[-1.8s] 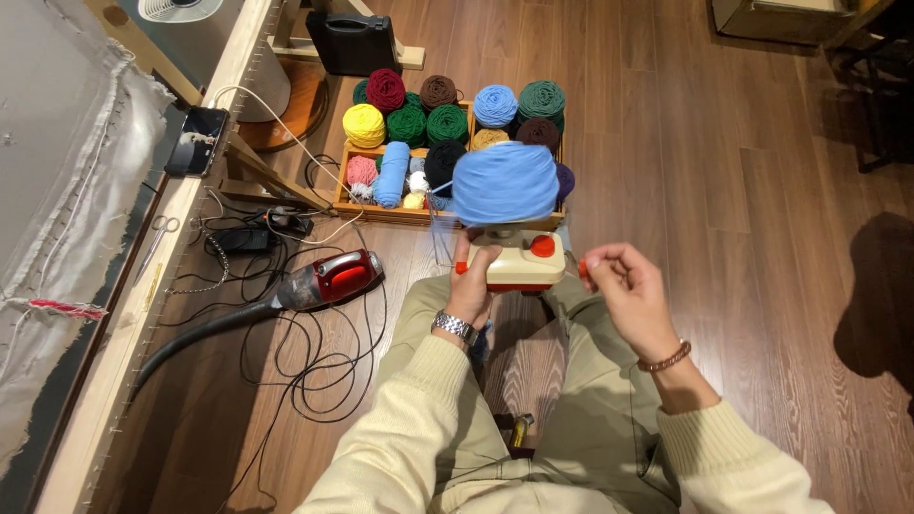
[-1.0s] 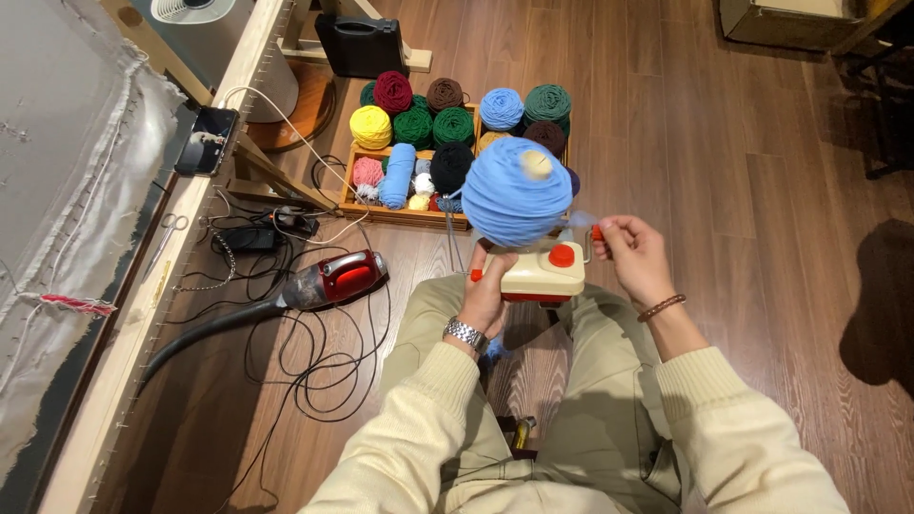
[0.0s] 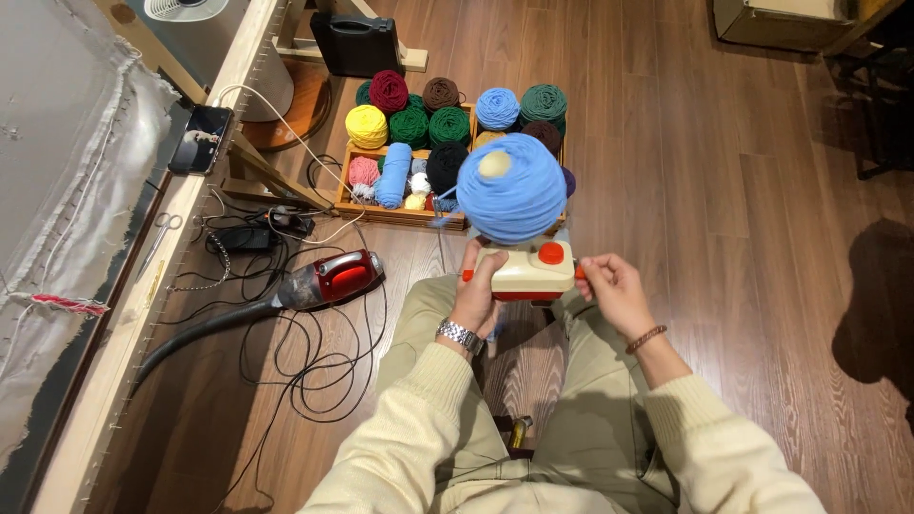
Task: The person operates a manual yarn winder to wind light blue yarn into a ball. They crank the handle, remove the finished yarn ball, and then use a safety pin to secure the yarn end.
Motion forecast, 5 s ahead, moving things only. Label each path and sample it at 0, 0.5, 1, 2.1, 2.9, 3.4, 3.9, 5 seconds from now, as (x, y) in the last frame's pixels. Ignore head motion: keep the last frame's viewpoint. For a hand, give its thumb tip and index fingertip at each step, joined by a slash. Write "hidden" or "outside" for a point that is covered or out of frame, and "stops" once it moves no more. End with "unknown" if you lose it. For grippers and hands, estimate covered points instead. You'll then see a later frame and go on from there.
cream and red yarn winder: (530, 270) (529, 273) (522, 263) (517, 268) (530, 282) (520, 271) (526, 277) (541, 335)
large light blue yarn ball: (511, 187) (509, 193) (505, 183) (504, 190) (522, 201) (497, 192) (507, 195) (583, 247)
left hand: (500, 256)/(494, 243) (502, 258)/(494, 243) (495, 252)/(483, 233) (491, 255)/(478, 237) (498, 265)/(490, 251) (493, 260)/(485, 247) (500, 259)/(488, 240) (520, 271)/(544, 284)
right hand: (586, 262)/(583, 266) (603, 225)/(599, 227) (577, 281)/(576, 285) (569, 294)/(571, 294) (595, 227)/(594, 219) (584, 286)/(581, 280) (577, 291)/(574, 290) (588, 221)/(563, 214)

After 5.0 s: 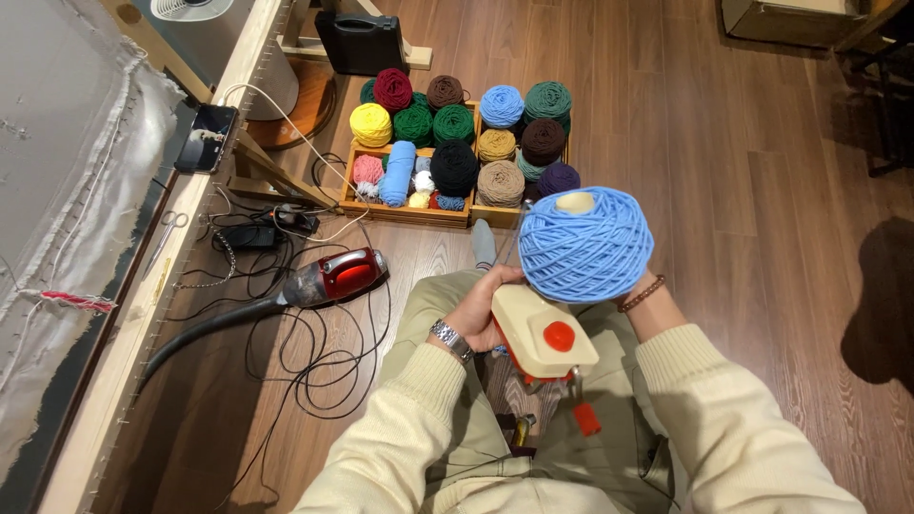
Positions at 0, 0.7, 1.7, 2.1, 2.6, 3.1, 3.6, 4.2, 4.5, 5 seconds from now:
cream and red yarn winder: (543, 333) (503, 314) (518, 304) (511, 327) (482, 321) (474, 316) (475, 306) (485, 318) (473, 314) (466, 362)
large light blue yarn ball: (586, 244) (531, 215) (536, 217) (563, 262) (538, 260) (533, 248) (536, 243) (539, 250) (525, 246) (552, 309)
left hand: (522, 268)/(546, 282) (485, 253)/(517, 268) (496, 260)/(511, 281) (508, 283)/(512, 284) (485, 277)/(490, 276) (464, 263)/(479, 270) (467, 247)/(484, 260) (482, 273)/(495, 243) (468, 275)/(482, 234) (474, 307)/(509, 259)
right hand: (591, 218)/(566, 211) (563, 249)/(545, 243) (525, 252)/(514, 257) (532, 191)/(526, 199) (585, 203)/(572, 204) (577, 238)/(574, 229) (577, 235)/(559, 231) (518, 312)/(511, 296) (557, 319)/(545, 331) (583, 277)/(586, 294)

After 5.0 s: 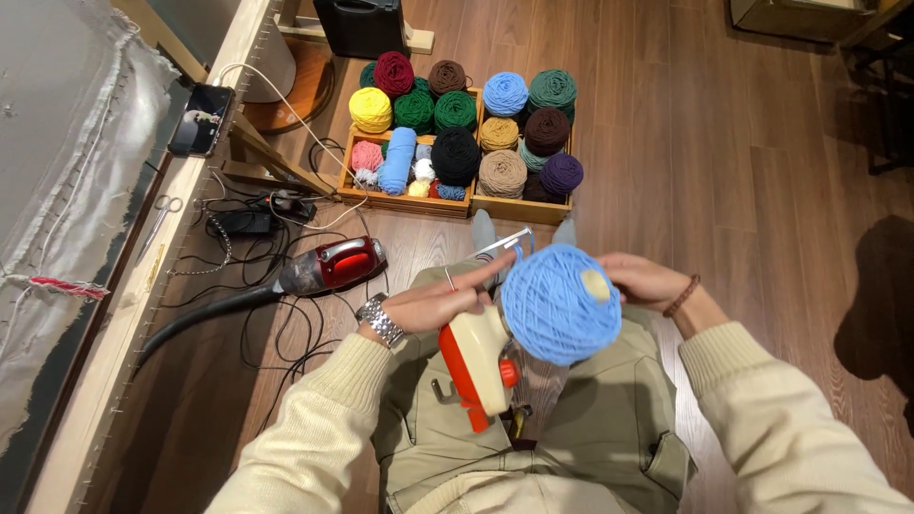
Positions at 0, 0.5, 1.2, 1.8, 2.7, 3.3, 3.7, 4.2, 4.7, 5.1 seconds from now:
cream and red yarn winder: (476, 357) (464, 367) (468, 357) (481, 354) (507, 345) (494, 350) (497, 348) (481, 360) (475, 318) (453, 311)
large light blue yarn ball: (561, 304) (555, 338) (558, 317) (563, 303) (541, 289) (562, 290) (558, 290) (561, 309) (529, 247) (507, 240)
left hand: (486, 302)/(520, 253) (481, 306)/(522, 279) (474, 303)/(524, 272) (484, 299)/(530, 258) (496, 299)/(520, 255) (491, 305)/(532, 255) (489, 300)/(522, 257) (493, 307)/(538, 267) (460, 266)/(489, 211) (438, 259)/(474, 202)
right hand: (591, 273)/(594, 290) (552, 275)/(538, 273) (539, 246)/(519, 234) (541, 239)/(530, 239) (517, 251)/(518, 248) (556, 211)/(546, 213) (530, 261)/(532, 262) (554, 221)/(543, 227) (525, 319)/(508, 294) (546, 314)/(535, 331)

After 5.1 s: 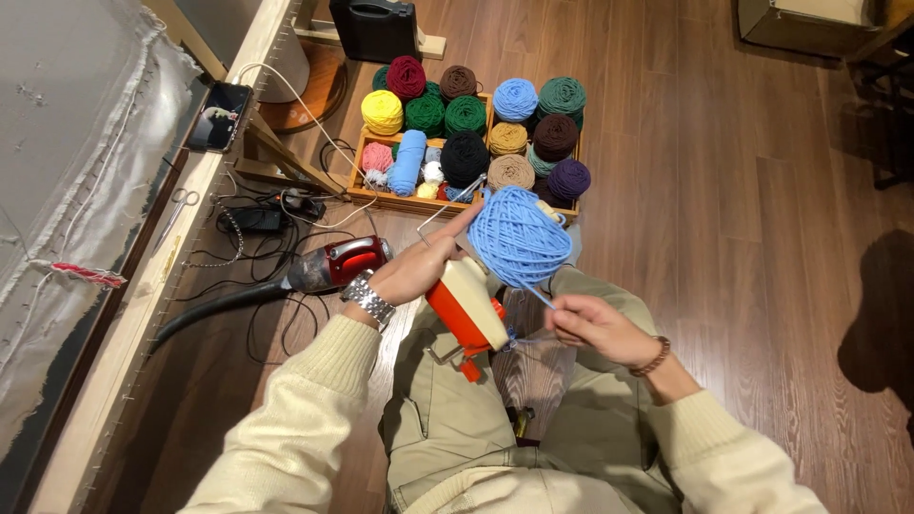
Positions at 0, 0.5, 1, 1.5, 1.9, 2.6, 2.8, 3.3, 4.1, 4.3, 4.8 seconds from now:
cream and red yarn winder: (467, 304) (465, 317) (428, 293) (434, 272) (439, 268) (455, 349) (458, 335) (454, 308) (471, 336) (470, 343) (463, 312)
large light blue yarn ball: (520, 237) (541, 252) (512, 253) (507, 226) (500, 207) (540, 324) (534, 302) (524, 260) (544, 302) (540, 310) (533, 267)
left hand: (454, 252)/(489, 199) (459, 265)/(506, 209) (434, 236)/(481, 206) (444, 212)/(483, 183) (436, 207)/(474, 166) (497, 303)/(546, 279) (497, 277)/(532, 260) (465, 246)/(505, 221) (492, 252)/(503, 294) (500, 261)/(498, 301) (457, 228)/(486, 268)
right hand: (555, 312)/(544, 328) (600, 329)/(606, 344) (589, 291)/(575, 249) (466, 297)/(492, 262) (521, 305)/(505, 299) (542, 243)/(550, 258) (544, 244)/(542, 261) (552, 348)/(543, 361) (562, 241)/(564, 264) (550, 263)/(552, 279) (551, 355)/(563, 382)

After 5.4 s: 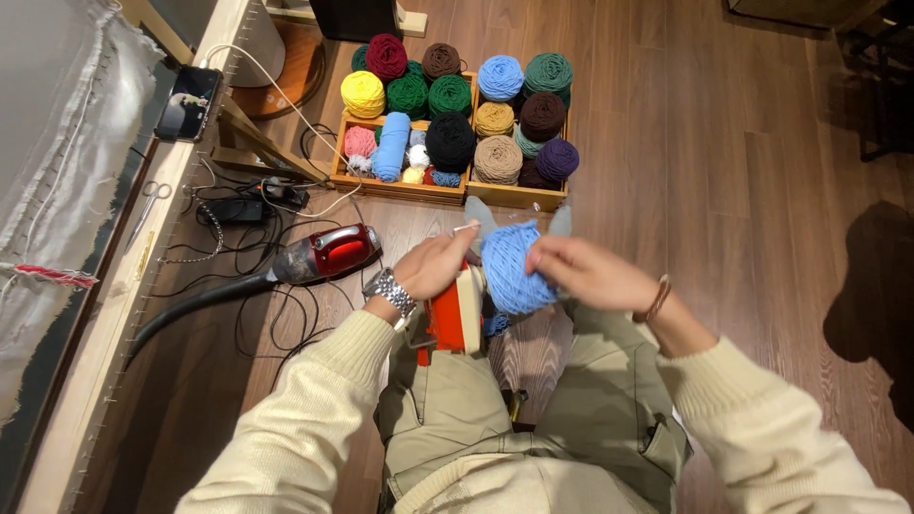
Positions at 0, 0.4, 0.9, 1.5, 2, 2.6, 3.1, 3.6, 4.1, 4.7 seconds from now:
cream and red yarn winder: (457, 308) (442, 296) (454, 318) (439, 278) (434, 314) (433, 285) (444, 316) (451, 312) (423, 275) (438, 308)
large light blue yarn ball: (517, 267) (519, 265) (537, 304) (503, 247) (515, 311) (500, 254) (519, 299) (517, 285) (505, 243) (501, 280)
left hand: (484, 224)/(481, 274) (472, 216)/(484, 257) (500, 246)/(503, 291) (453, 199)/(467, 249) (498, 240)/(491, 289) (463, 191)/(466, 247) (508, 243)/(487, 283) (504, 232)/(485, 268) (445, 191)/(453, 199) (483, 226)/(467, 258)
right hand: (535, 261)/(534, 280) (551, 283)/(566, 299) (532, 232)/(563, 250) (508, 309)/(510, 330) (532, 236)/(542, 256) (501, 339)/(497, 358) (527, 239)/(526, 255) (531, 244)/(515, 250) (538, 305)/(543, 325) (518, 258)/(502, 263)

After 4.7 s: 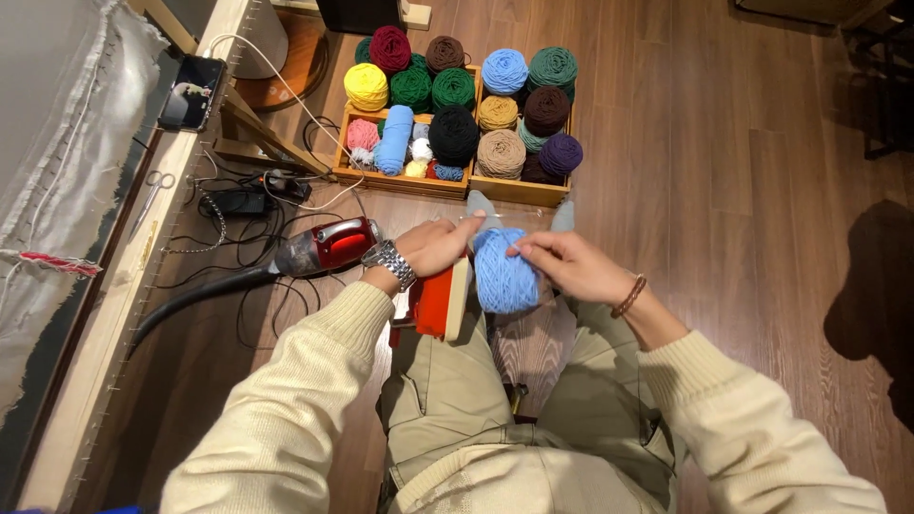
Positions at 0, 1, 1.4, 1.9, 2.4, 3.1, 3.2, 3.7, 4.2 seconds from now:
cream and red yarn winder: (443, 298) (442, 299) (429, 283) (446, 314) (450, 303) (446, 317) (447, 316) (439, 291) (435, 316)
large light blue yarn ball: (506, 271) (506, 274) (510, 262) (517, 299) (506, 271) (523, 306) (521, 301) (501, 262) (508, 307)
left hand: (489, 217)/(472, 250) (494, 219)/(469, 257) (465, 197)/(478, 219) (502, 243)/(482, 285) (499, 222)/(471, 258) (516, 260)/(481, 291) (510, 261)/(475, 294) (479, 214)/(468, 253) (501, 246)/(482, 288)
right hand: (523, 249)/(507, 254) (528, 250)/(520, 265) (533, 315)/(535, 332) (516, 251)/(511, 253) (506, 289)/(494, 281) (538, 248)/(537, 262) (534, 237)/(530, 250) (519, 311)/(506, 308) (544, 247)/(548, 265)

